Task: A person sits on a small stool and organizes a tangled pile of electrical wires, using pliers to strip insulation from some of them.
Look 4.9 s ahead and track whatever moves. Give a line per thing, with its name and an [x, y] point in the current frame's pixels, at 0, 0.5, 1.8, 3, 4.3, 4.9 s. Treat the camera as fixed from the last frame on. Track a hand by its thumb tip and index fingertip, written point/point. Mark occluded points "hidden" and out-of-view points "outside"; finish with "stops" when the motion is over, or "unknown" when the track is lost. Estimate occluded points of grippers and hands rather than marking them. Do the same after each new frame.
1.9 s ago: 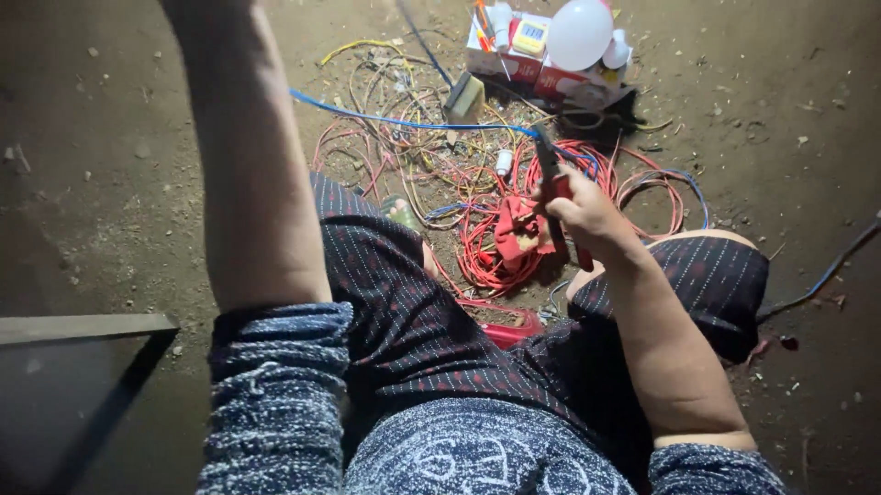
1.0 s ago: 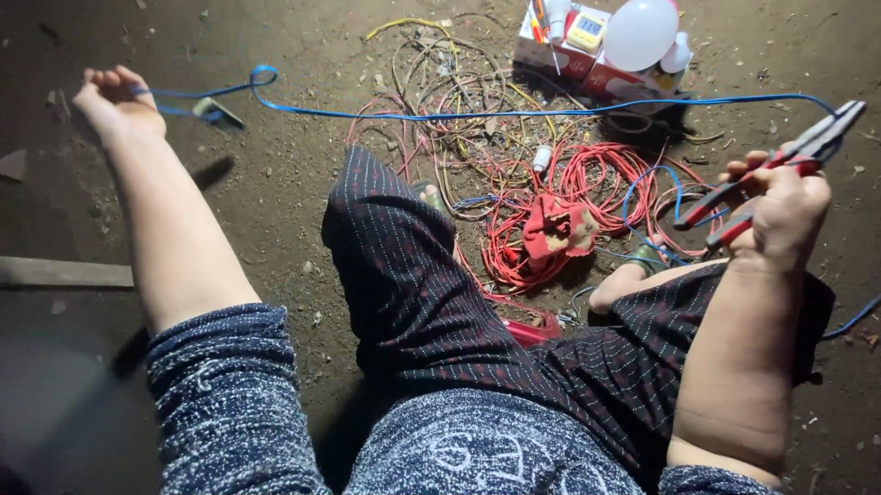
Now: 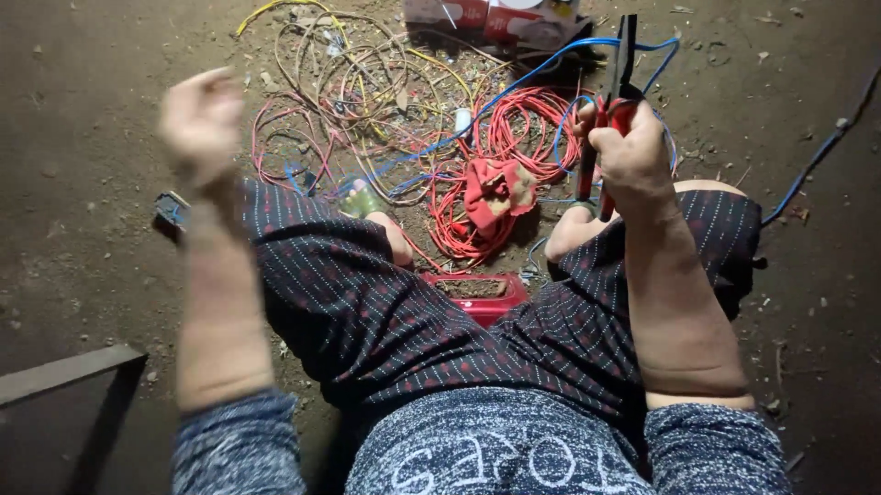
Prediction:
red-handled pliers: [615, 110] [578, 139] [491, 167] [492, 177] [494, 173] [546, 146]
blue electrical wire: [509, 91] [520, 87] [508, 136] [508, 147] [503, 139] [501, 144]
left hand: [228, 100]/[224, 71] [478, 110]/[483, 130] [468, 150]/[458, 155] [465, 169]/[463, 170] [471, 167]/[469, 170] [449, 162]/[456, 164]
right hand: [599, 137]/[590, 112] [569, 165]/[555, 134] [498, 200]/[483, 155] [501, 200]/[498, 157] [498, 202]/[485, 164] [549, 167]/[542, 128]

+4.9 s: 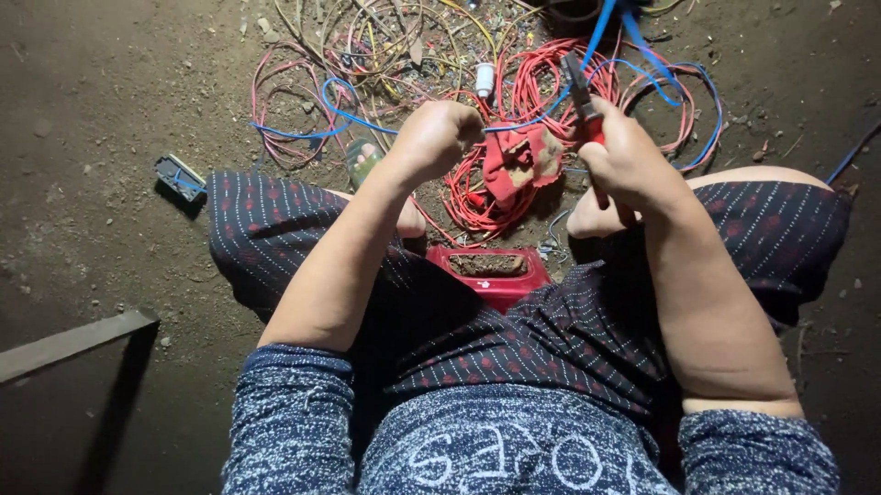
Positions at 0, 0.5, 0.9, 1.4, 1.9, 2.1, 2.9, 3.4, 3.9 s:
red-handled pliers: [591, 121] [534, 137] [528, 142] [551, 131] [520, 140] [534, 137] [564, 120] [562, 101] [514, 140]
blue electrical wire: [537, 118] [530, 108] [530, 100] [503, 117] [483, 103] [461, 103] [496, 61] [503, 98] [504, 95]
left hand: [474, 137]/[482, 139] [487, 121]/[488, 135] [489, 124]/[490, 130] [442, 131]/[434, 144] [465, 112]/[463, 111] [423, 76]/[429, 100] [432, 81]/[424, 105] [434, 124]/[448, 147] [459, 101]/[459, 118]
right hand: [593, 148]/[586, 99] [535, 180]/[532, 119] [528, 187]/[517, 130] [549, 162]/[532, 137] [524, 174]/[501, 144] [537, 169]/[513, 147] [559, 150]/[538, 112] [556, 134]/[574, 94] [526, 173]/[499, 148]

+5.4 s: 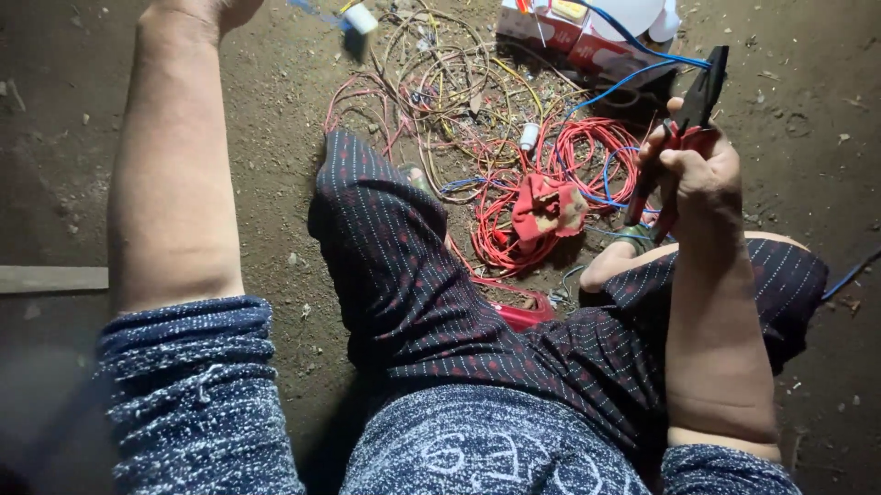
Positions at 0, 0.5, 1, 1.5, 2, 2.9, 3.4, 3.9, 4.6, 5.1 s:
red-handled pliers: [683, 132] [686, 137] [631, 126] [633, 135] [630, 139] [635, 145] [647, 165] [635, 153] [570, 160] [565, 163]
blue electrical wire: [599, 14] [501, 11] [439, 13] [457, 54] [442, 29] [559, 97] [601, 133] [597, 114] [579, 121] [576, 135]
cream and black socket box: hidden [326, 207] [305, 233] [286, 257] [375, 208] [315, 92] [348, 111] [371, 119] stops
right hand: [665, 161]/[671, 106] [665, 161]/[671, 112] [617, 148]/[616, 104] [621, 160]/[617, 120] [620, 160]/[615, 123] [616, 164]/[616, 138] [620, 186]/[623, 165] [617, 181]/[612, 152] [563, 197]/[563, 154] [571, 194]/[579, 139]

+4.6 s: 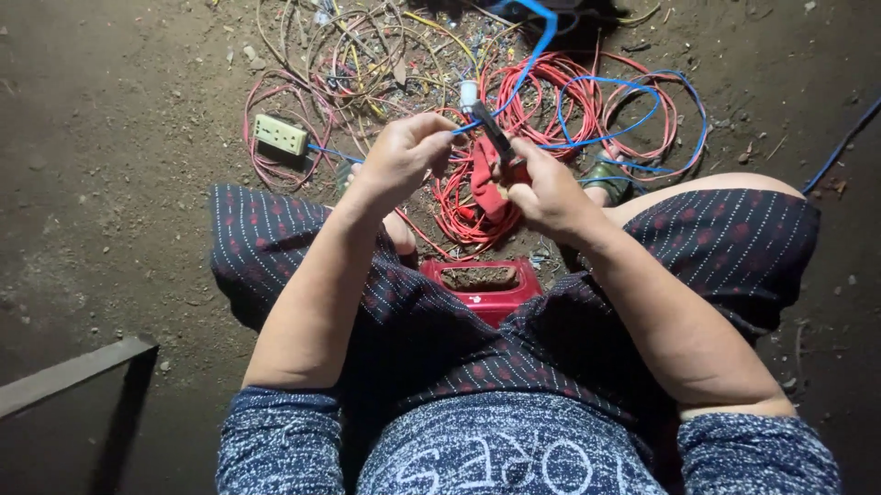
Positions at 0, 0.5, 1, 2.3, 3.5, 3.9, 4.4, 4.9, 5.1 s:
red-handled pliers: [505, 151] [501, 153] [501, 158] [503, 162] [504, 154] [497, 165] [507, 147] [489, 162] [486, 163]
blue electrical wire: [502, 109] [504, 124] [502, 134] [480, 147] [486, 133] [492, 133] [480, 130] [488, 119] [484, 119]
cream and black socket box: [281, 136] [281, 136] [281, 136] [281, 136] [262, 173] [264, 197] stops
left hand: [452, 139]/[466, 139] [446, 161]/[451, 176] [454, 165]/[456, 164] [446, 169]/[444, 165] [449, 157]/[459, 152] [443, 158]/[450, 154] [440, 166]/[442, 174] [441, 156]/[448, 160] [441, 151]/[448, 157]
right hand: [507, 196]/[496, 147] [517, 185]/[509, 125] [515, 194]/[510, 138] [505, 204]/[493, 150] [508, 184]/[507, 133] [500, 205]/[486, 157] [513, 190]/[516, 129] [489, 201]/[475, 170] [489, 194]/[474, 173]

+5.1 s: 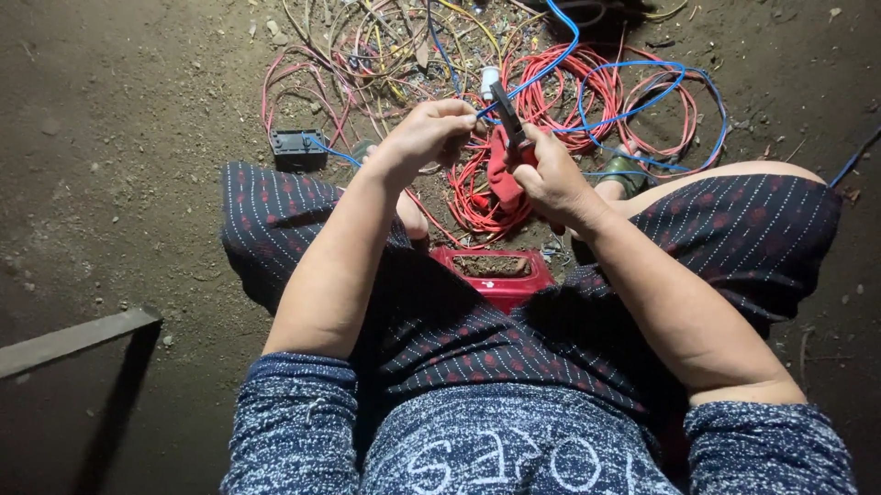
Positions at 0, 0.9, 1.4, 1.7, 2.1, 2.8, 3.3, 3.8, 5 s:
red-handled pliers: [516, 138] [516, 132] [531, 131] [512, 132] [503, 144] [517, 129] [510, 126] [512, 128] [528, 123]
blue electrical wire: [519, 91] [523, 85] [507, 96] [517, 107] [521, 112] [516, 108] [515, 100] [521, 103] [539, 89]
cream and black socket box: [299, 148] [299, 148] [299, 148] [299, 148] [299, 148] [299, 148] [348, 128] hidden [474, 155]
left hand: [473, 122]/[480, 128] [477, 113]/[454, 136] [460, 113]/[460, 127] [467, 122]/[463, 138] [467, 132]/[471, 148] [459, 123]/[454, 141] [467, 119]/[463, 138] [478, 121]/[467, 139] [485, 125]/[491, 135]
right hand: [517, 169]/[503, 148] [519, 161]/[500, 131] [526, 157]/[511, 139] [519, 167]/[512, 141] [512, 180]/[505, 133] [526, 162]/[529, 114] [520, 159]/[520, 105] [517, 161]/[521, 108] [533, 158]/[533, 94]

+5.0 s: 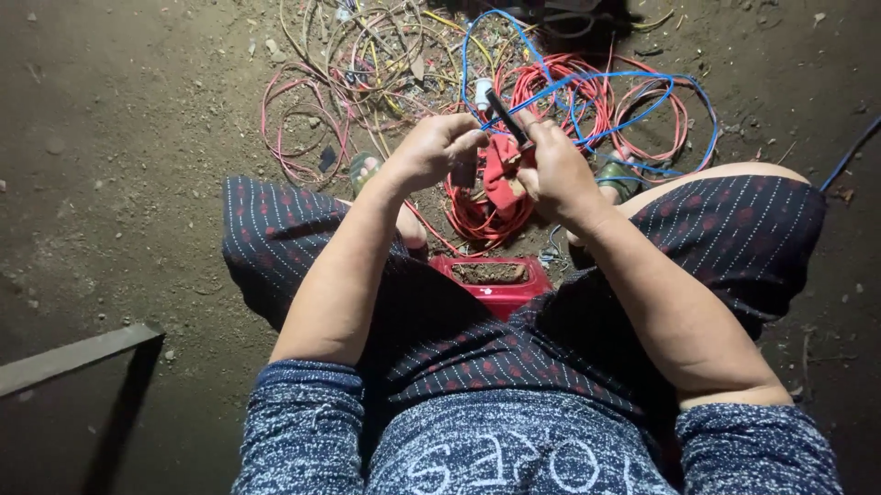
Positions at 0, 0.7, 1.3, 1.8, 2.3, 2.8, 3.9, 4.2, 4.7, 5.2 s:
red-handled pliers: [518, 135] [529, 126] [535, 134] [530, 130] [523, 141] [549, 122] [510, 148] [550, 120] [548, 123] [545, 129]
left hand: [476, 138]/[482, 148] [473, 147]/[471, 151] [478, 146]/[477, 157] [480, 149]/[477, 159] [480, 136]/[480, 154] [482, 142]/[480, 154] [482, 158]/[479, 157] [482, 146]/[470, 162] [474, 148]/[477, 154] [473, 157]/[473, 164]
right hand: [524, 169]/[521, 107] [532, 166]/[539, 107] [543, 163]/[534, 114] [542, 167]/[545, 114] [524, 181]/[510, 138] [545, 150]/[562, 94] [534, 185]/[517, 124] [553, 152]/[534, 114] [549, 162]/[536, 123] [540, 166]/[527, 133]

